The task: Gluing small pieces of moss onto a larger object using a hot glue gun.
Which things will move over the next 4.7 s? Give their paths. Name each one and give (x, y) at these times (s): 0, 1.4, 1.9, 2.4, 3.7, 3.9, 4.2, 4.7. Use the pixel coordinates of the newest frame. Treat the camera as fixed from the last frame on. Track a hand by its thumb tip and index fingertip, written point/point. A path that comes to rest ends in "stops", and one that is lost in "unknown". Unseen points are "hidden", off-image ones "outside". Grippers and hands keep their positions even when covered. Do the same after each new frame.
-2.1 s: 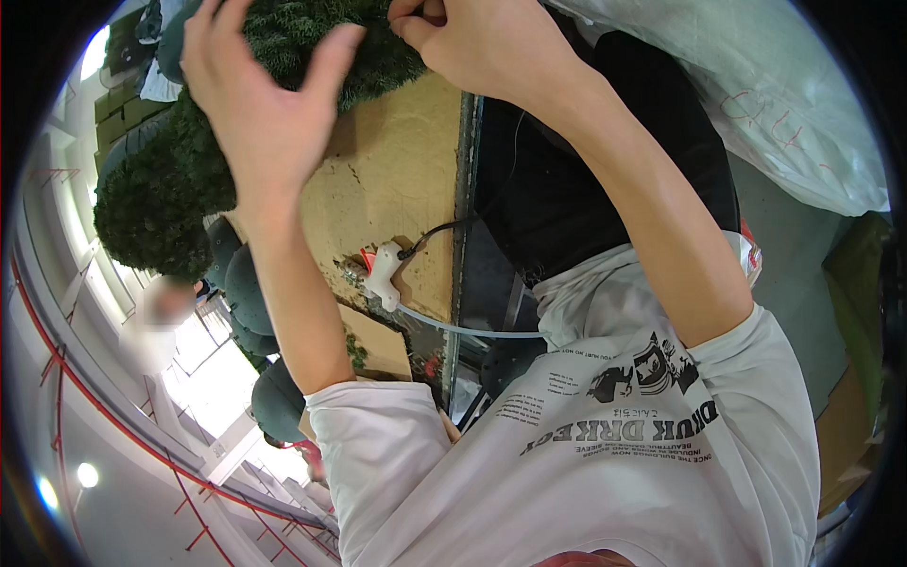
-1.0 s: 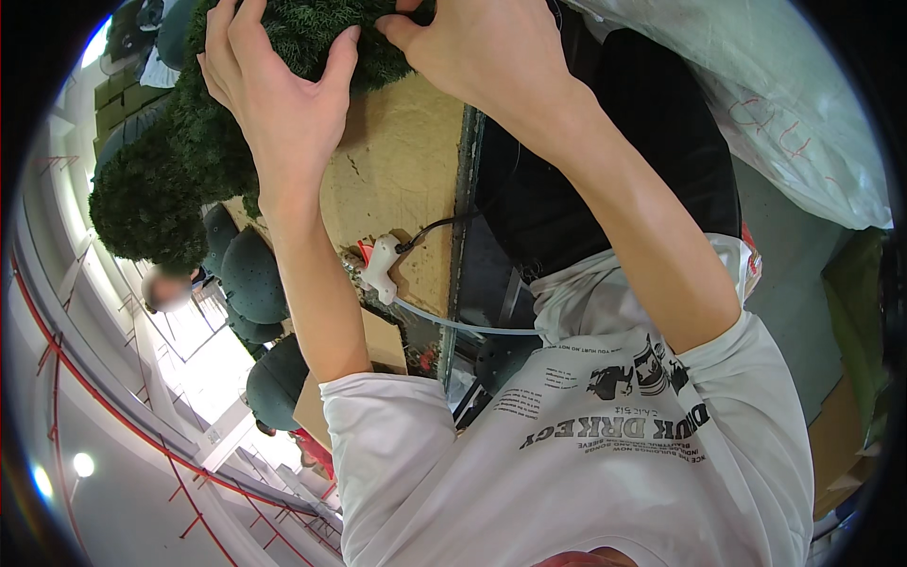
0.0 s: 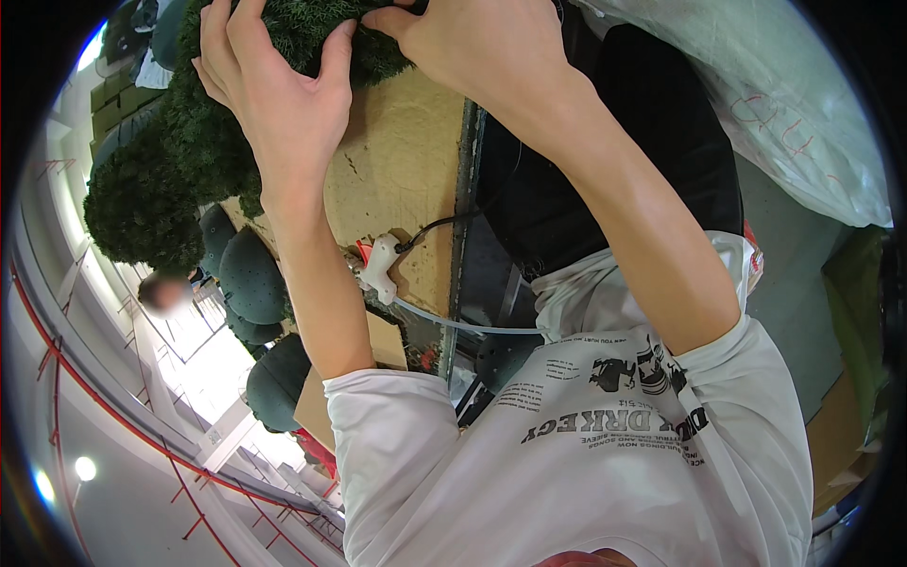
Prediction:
large moss-covered animal figure: (309, 31) (313, 31) (294, 55) (316, 49) (301, 39) (301, 39) (294, 44) (260, 121)
right hand: (393, 14)/(421, 4) (398, 46)/(450, 24) (337, 32)/outside (339, 6)/outside outside outside outside (314, 70)/outside

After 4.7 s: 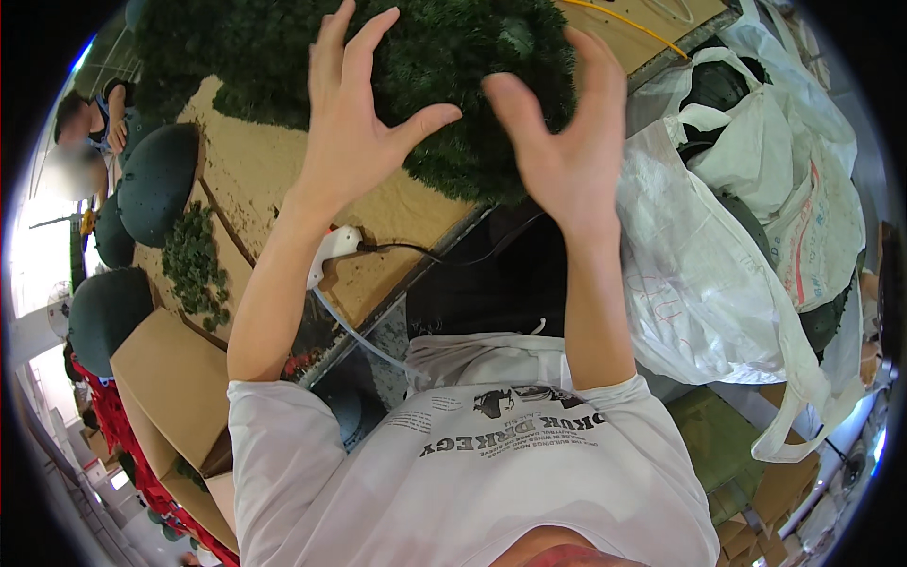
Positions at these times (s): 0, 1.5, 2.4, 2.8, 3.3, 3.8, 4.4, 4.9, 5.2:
large moss-covered animal figure: (446, 82) (394, 77) (403, 121) (411, 148) (422, 157) (419, 156) (434, 149) (411, 90) (395, 58)
left hand: (435, 99)/(395, 9) (429, 179)/(430, 101) (416, 181)/(441, 143) (412, 123)/(382, 103) (411, 104)/(393, 98) (404, 98)/(383, 89) (435, 114)/(420, 103) (442, 121)/(439, 102) (443, 129)/(443, 107)
right hand: (493, 95)/(572, 43) (495, 78)/(553, 17) (464, 105)/(518, 38) (476, 118)/(508, 36) (469, 110)/(487, 35) (462, 88)/(497, 24) (475, 88)/(514, 30) (609, 16)/outside outside

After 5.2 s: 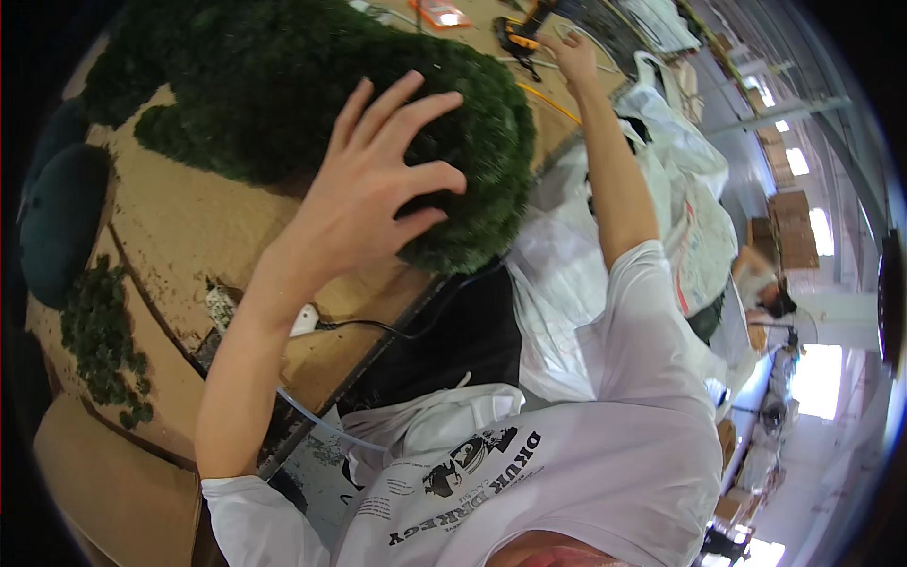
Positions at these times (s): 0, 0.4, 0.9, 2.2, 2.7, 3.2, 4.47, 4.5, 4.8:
large moss-covered animal figure: (404, 128) (402, 135) (412, 134) (420, 149) (417, 157) (427, 110) (425, 164) stops
white hot glue gun with orange trigger: (234, 313) (234, 313) (234, 313) (234, 313) (234, 313) (234, 313) (234, 313) (234, 313) (258, 324)
orange and black cordless drill: (527, 31) (527, 6) (640, 179) (526, 342) (481, 350) (508, 352) (579, 105) stops
left hand: (427, 207)/(442, 188) (426, 216)/(444, 188) (430, 201)/(451, 175) (466, 31)/(445, 32) (466, 29)/(441, 33) (453, 16)/(438, 3) (267, 364)/(231, 371) (272, 360)/(235, 367) (269, 345)/(238, 352)
right hand: (536, 36)/(566, 33) outside/(540, 0) (668, 182)/(655, 138) (513, 351)/(506, 342) (486, 358)/(525, 333) (457, 309)/(479, 283) (563, 76)/(567, 84) (562, 78)/(566, 86) (551, 94)/(559, 91)

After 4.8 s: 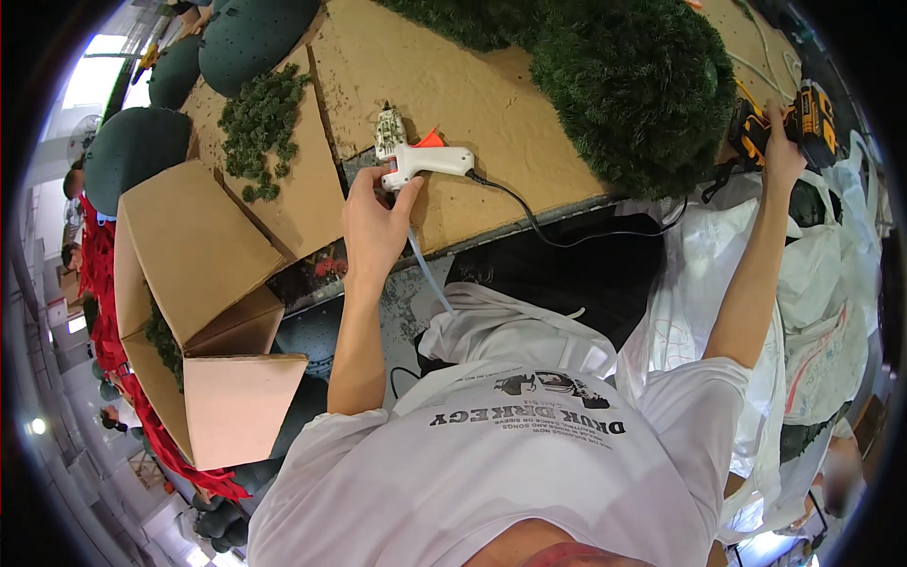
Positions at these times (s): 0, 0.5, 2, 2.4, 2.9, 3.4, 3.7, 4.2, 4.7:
white hot glue gun with orange trigger: (415, 160) (553, 219) (691, 208) (696, 208) (696, 206) (697, 206) (697, 205) (697, 205) (689, 198)
left hand: (417, 183)/(385, 179) (537, 281)/(504, 244) (596, 151)/(631, 128) stops
right hand: (765, 105)/(774, 109) (607, 283)/(652, 222) (657, 232)/(662, 211) (663, 233)/(667, 214) (665, 231)/(667, 223) (664, 232)/(668, 223) (664, 231)/(668, 223) (665, 232)/(669, 222) (661, 232)/(665, 232)

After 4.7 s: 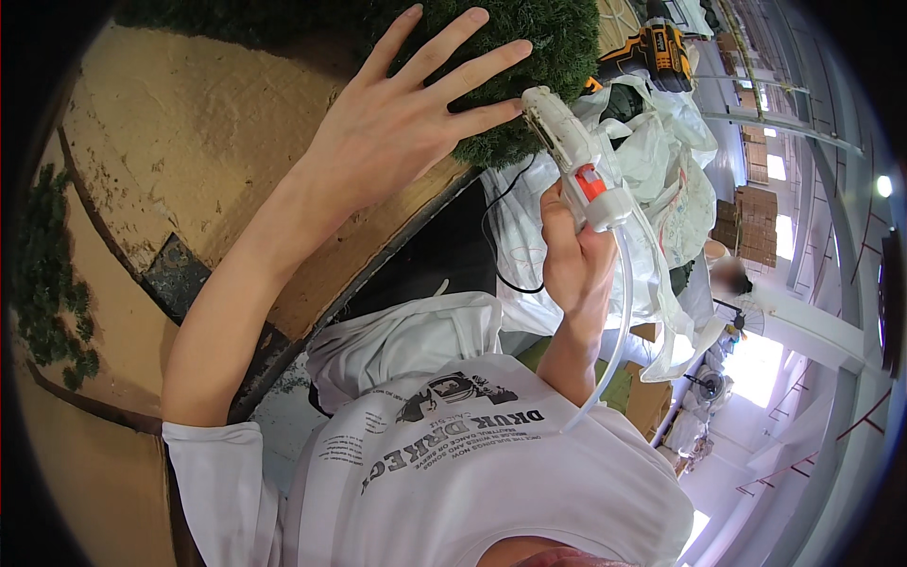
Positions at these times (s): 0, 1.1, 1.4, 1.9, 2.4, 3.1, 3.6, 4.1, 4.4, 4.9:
white hot glue gun with orange trigger: (577, 162) (266, 188) (270, 212) (288, 207) stops
small green moss sprig: hidden hidden hidden hidden hidden (487, 341) (513, 279) (496, 227) (481, 218) (551, 115)
right hand: (548, 198)/(548, 195) (307, 197)/(286, 152) (331, 224)/(315, 175) (471, 296)/(472, 277) (519, 314)/(517, 296) (487, 372)/(498, 358) (521, 299)/(530, 289) (495, 254)/(507, 212) (472, 235)/(491, 206) (549, 131)/(554, 111)

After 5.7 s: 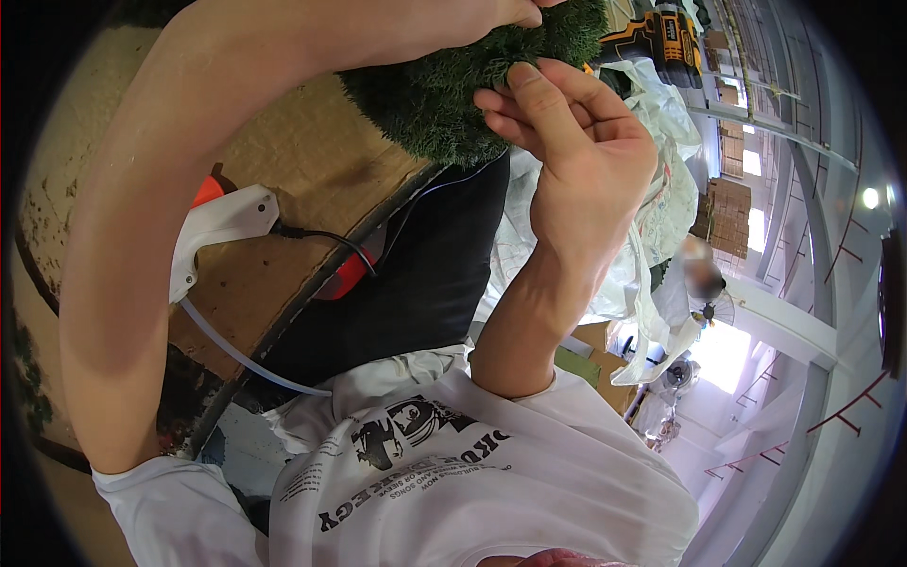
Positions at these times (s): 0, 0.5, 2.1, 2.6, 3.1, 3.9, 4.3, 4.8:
large moss-covered animal figure: (446, 78) (439, 80) hidden hidden (446, 71) (442, 23) (436, 18) (445, 1)
right hand: (524, 70)/(527, 65) (525, 64)/(528, 68) (508, 53)/(559, 76) (502, 55)/(549, 72) (524, 60)/(552, 64) (501, 61)/(561, 70) (498, 56)/(564, 72) (467, 40)/(537, 51)

